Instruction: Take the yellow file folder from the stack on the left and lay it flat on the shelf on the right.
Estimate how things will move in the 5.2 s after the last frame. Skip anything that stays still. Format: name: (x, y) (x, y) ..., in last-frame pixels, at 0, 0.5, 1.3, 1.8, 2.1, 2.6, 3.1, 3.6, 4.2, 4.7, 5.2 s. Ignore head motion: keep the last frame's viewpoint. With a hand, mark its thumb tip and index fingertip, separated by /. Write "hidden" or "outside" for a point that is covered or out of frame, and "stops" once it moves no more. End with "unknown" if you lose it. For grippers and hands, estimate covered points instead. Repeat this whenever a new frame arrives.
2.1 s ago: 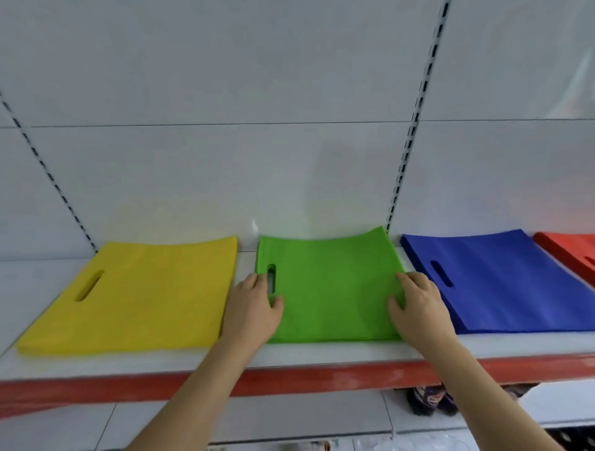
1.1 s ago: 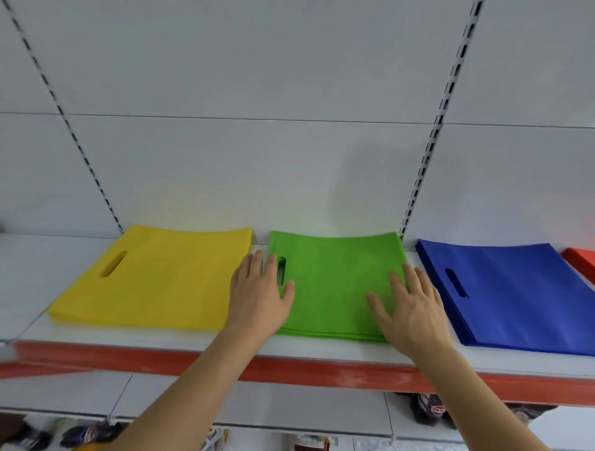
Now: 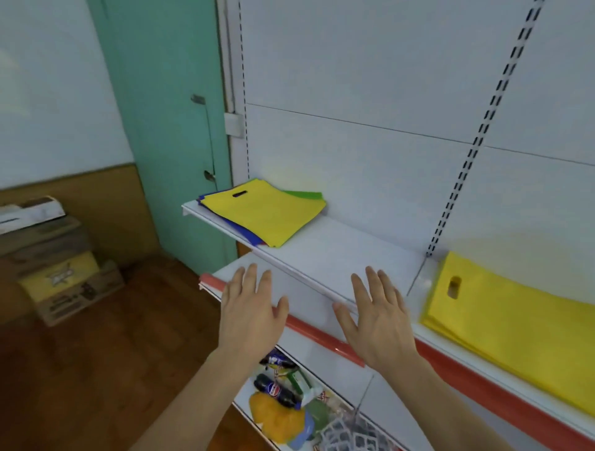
yellow file folder: (265, 210) (265, 210) (266, 213) (277, 221) (278, 225) (291, 227) (299, 218) (307, 195) (330, 219) (457, 343) (547, 387)
left hand: (285, 294)/(268, 269) (239, 234)/(231, 218) (241, 217)/(239, 214) (250, 221)/(256, 215) (245, 216)/(239, 206) (249, 220)/(253, 213) (254, 206)/(248, 195) (245, 177)/(245, 169) (263, 181)/(262, 173) (352, 243)/(358, 232) (438, 305)/(443, 279)
right hand: (339, 303)/(356, 278) (276, 238)/(293, 231) (263, 225)/(289, 222) (275, 227)/(292, 230) (282, 229)/(312, 235) (300, 235)/(318, 227) (316, 214)/(312, 213) (309, 200)/(318, 200) (320, 242)/(333, 216) (439, 432)/(480, 412) outside

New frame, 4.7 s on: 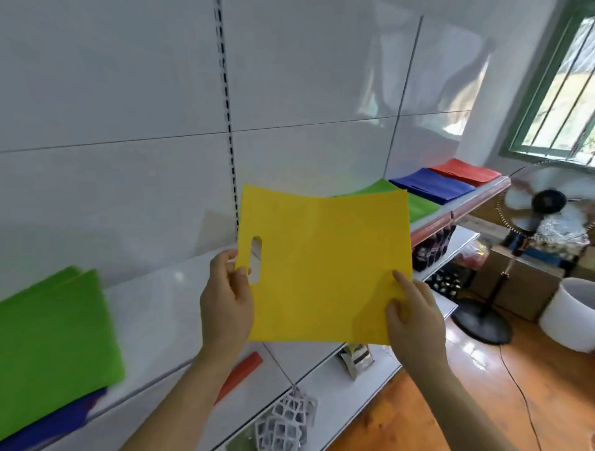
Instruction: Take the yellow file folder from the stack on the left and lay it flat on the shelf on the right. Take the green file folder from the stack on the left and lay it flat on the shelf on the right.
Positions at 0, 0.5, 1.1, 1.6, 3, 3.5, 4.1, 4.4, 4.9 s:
yellow file folder: (327, 267) (344, 251) (306, 247) (291, 258) (292, 231) stops
green file folder: (51, 344) (51, 344) (51, 344) (51, 344) (51, 344) (51, 344) (35, 364) (58, 356) (71, 348)
left hand: (240, 271)/(238, 257) (315, 255)/(298, 238) (307, 243)/(270, 230) (307, 251)/(274, 250) (123, 418)/(46, 432) outside outside outside outside
right hand: (398, 305)/(398, 276) (420, 263)/(416, 241) (363, 225)/(356, 211) (349, 238)/(347, 222) (212, 356)/(203, 316) (68, 375)/(81, 329) (37, 379)/(78, 334) (68, 368)/(109, 333) (106, 350)/(120, 318)

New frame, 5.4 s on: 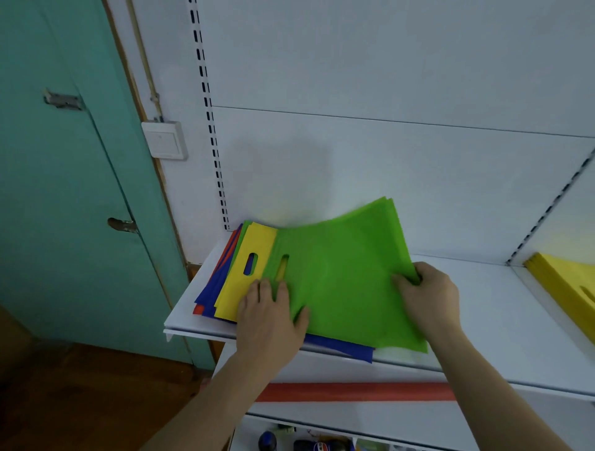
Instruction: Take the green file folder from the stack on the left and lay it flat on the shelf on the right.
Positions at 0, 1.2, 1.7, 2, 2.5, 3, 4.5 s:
green file folder: (344, 279) (385, 242) outside outside outside outside outside
left hand: (307, 307)/(283, 281) (291, 238)/(283, 217) (467, 308)/(483, 284) outside outside outside outside
right hand: (399, 282)/(405, 287) (471, 302)/(477, 272) outside outside outside outside outside

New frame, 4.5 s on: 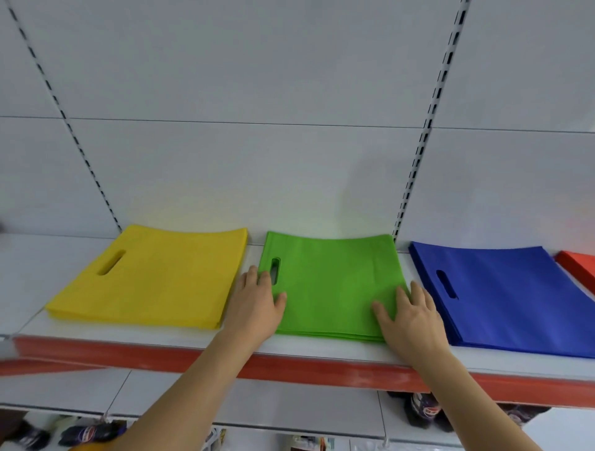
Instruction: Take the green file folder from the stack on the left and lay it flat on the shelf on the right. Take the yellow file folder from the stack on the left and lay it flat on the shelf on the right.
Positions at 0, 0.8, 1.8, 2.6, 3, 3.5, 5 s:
green file folder: (333, 285) (310, 278) stops
left hand: (285, 290)/(264, 269) (76, 341)/(61, 313) outside outside outside outside outside
right hand: (376, 303)/(401, 287) (155, 337)/(194, 299) outside outside outside outside outside

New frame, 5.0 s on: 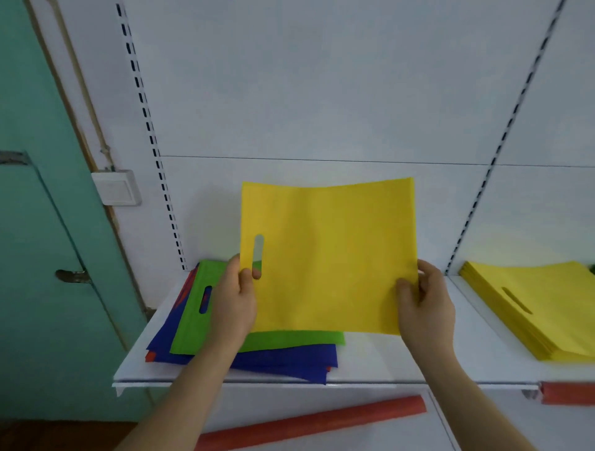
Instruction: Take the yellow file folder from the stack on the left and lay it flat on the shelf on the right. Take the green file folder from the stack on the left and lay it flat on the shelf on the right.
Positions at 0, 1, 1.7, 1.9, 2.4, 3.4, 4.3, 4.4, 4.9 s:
yellow file folder: (330, 258) outside (532, 305) (512, 312) (492, 311) (505, 287) stops
green file folder: (200, 312) (200, 312) (200, 312) (200, 312) (200, 312) (200, 312) (200, 312) (285, 298) (254, 299)
left hand: (245, 270)/(256, 267) (576, 355)/(576, 333) (516, 307)/(507, 290) (515, 311)/(491, 295) (525, 320)/(494, 307) (460, 355)/(421, 334) (232, 336)/(199, 325) (231, 331)/(190, 319) (245, 332)/(224, 320)
right hand: (406, 284)/(412, 268) outside outside outside outside (540, 345)/(520, 309) (289, 326)/(293, 301) (284, 324)/(290, 307) (295, 327)/(302, 314)

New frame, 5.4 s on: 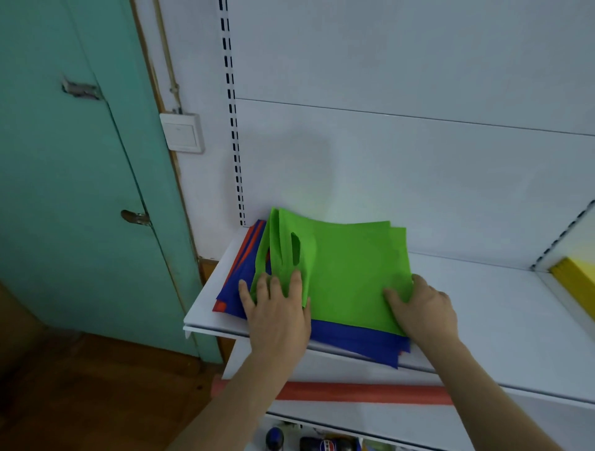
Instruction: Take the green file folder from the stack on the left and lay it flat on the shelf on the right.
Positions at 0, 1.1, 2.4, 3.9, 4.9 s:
green file folder: (342, 272) (368, 277) (400, 232) outside outside
left hand: (308, 304)/(294, 275) (325, 298)/(301, 281) (315, 241)/(319, 230) outside outside
right hand: (390, 294)/(411, 292) (433, 286)/(442, 265) (469, 284)/(481, 285) outside outside

